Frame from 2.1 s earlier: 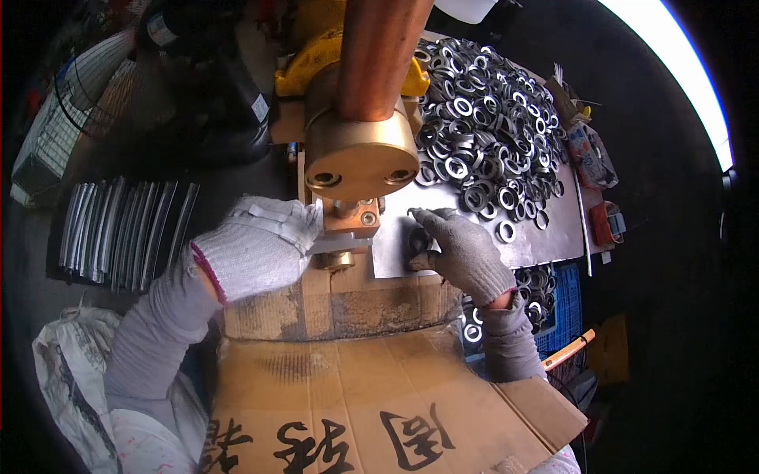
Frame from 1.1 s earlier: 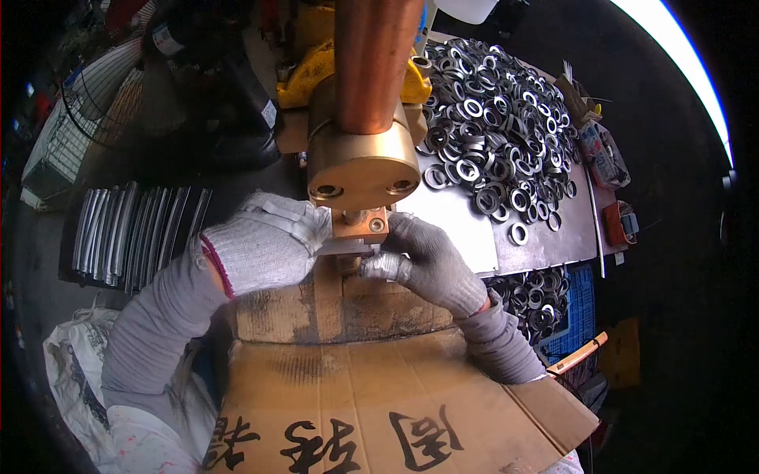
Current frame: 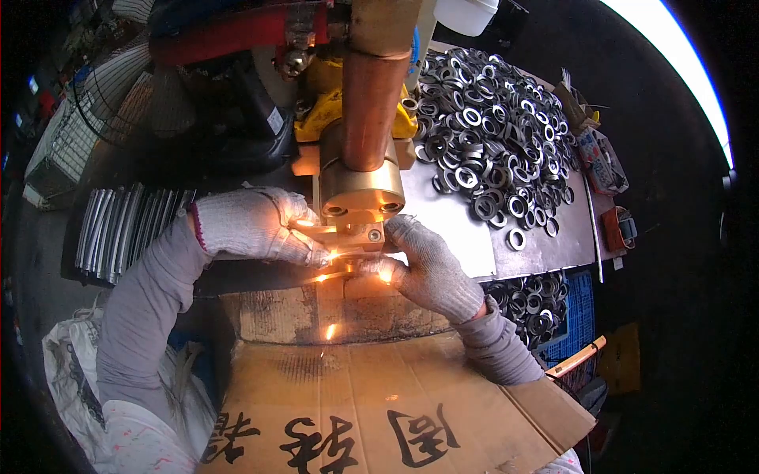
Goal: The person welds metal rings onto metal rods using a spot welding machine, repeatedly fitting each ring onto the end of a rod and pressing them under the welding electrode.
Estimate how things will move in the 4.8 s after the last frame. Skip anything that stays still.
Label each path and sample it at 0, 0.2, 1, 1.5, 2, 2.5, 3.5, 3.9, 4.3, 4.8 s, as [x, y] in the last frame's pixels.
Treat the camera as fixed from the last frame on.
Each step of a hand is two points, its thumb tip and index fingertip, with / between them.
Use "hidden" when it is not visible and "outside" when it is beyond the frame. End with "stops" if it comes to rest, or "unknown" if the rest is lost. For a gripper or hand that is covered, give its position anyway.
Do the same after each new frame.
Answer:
flat metal rods: [318, 241] [318, 254] [306, 248] [311, 250] [285, 309] hidden hidden hidden hidden hidden
metal ring: [375, 255] [375, 252] [368, 257] [370, 255] [337, 293] hidden hidden hidden hidden hidden
metal ring: hidden hidden [509, 219] [434, 236] [433, 241] [430, 241] [433, 247] [394, 239] [376, 249] [371, 257]
flat metal rod: hidden hidden hidden hidden hidden [188, 249] [295, 230] [319, 245] stops
left hand: [326, 263]/[315, 231] [318, 267]/[306, 216] [294, 275]/[284, 221] [283, 267]/[284, 223] [243, 335]/[238, 289] [163, 283]/[154, 266] [290, 253]/[290, 209] [308, 268]/[305, 224] stops
right hand: [366, 272]/[372, 215] [371, 271]/[380, 209] [493, 227]/[505, 208] [446, 250]/[446, 229] [438, 257]/[435, 228] [433, 262]/[431, 227] [445, 262]/[435, 229] [390, 269]/[391, 219] [369, 270]/[368, 223] [366, 270]/[372, 213]

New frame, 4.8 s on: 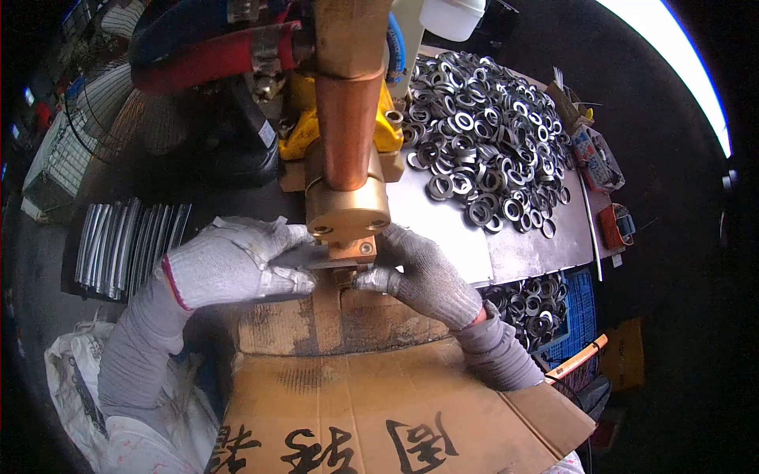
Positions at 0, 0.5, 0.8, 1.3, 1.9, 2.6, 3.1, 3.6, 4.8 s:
metal ring: [365, 269] [372, 264] [365, 263] [362, 262] [363, 263] [359, 246] [372, 254] [370, 263] [306, 371]
flat metal rod: [308, 262] [305, 257] [309, 276] [262, 288] [264, 289] [279, 285] [292, 286] [292, 282] [279, 320]
flat metal rod: hidden hidden hidden [182, 236] [225, 251] [304, 251] [317, 251] [295, 254] [305, 306]
left hand: [304, 280]/[300, 238] [305, 278]/[292, 244] [293, 287]/[283, 273] [194, 260]/[190, 252] [220, 267]/[218, 254] [299, 268]/[292, 235] [310, 274]/[307, 239] [283, 277]/[283, 232] [275, 259]/[297, 247]
right hand: [360, 282]/[364, 225] [360, 281]/[362, 231] [367, 282]/[367, 232] [361, 279]/[358, 248] [362, 279]/[358, 250] [364, 279]/[364, 246] [364, 284]/[366, 247] [371, 293]/[374, 243] [397, 268]/[391, 247]

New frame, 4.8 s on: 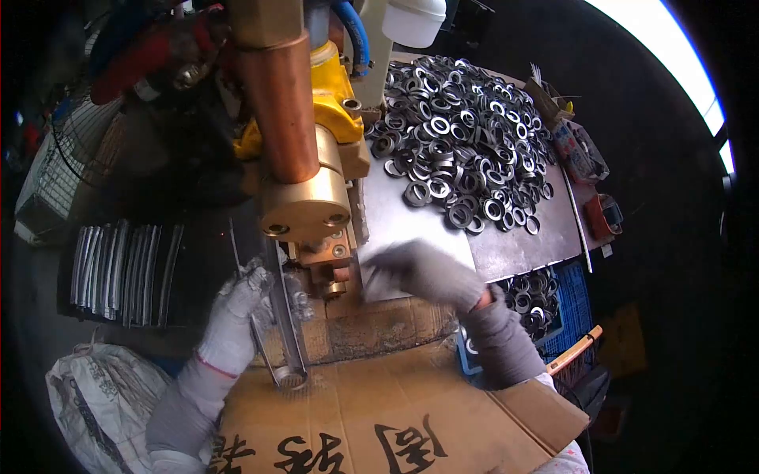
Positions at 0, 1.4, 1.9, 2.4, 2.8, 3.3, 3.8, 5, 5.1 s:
flat metal rods: [238, 258] [318, 275] [318, 274] [316, 275] [316, 274] [316, 272] [312, 274] [296, 268] [297, 270]
metal ring: hidden [445, 221] [416, 240] [411, 261] [391, 262] [356, 267] [348, 272] stops
left hand: [254, 274]/[277, 261] [289, 279]/[287, 259] [287, 274]/[285, 260] [285, 275]/[283, 259] [287, 272]/[285, 257] [285, 267]/[284, 256] [287, 267]/[285, 256] [295, 288]/[275, 255] [296, 289]/[274, 255]
right hand: [376, 276]/[370, 256] [434, 233]/[438, 209] [414, 254]/[416, 235] [420, 277]/[418, 246] [389, 285]/[391, 244] [347, 292]/[345, 243] [342, 292]/[338, 244] [340, 294]/[342, 239] [339, 297]/[338, 234]

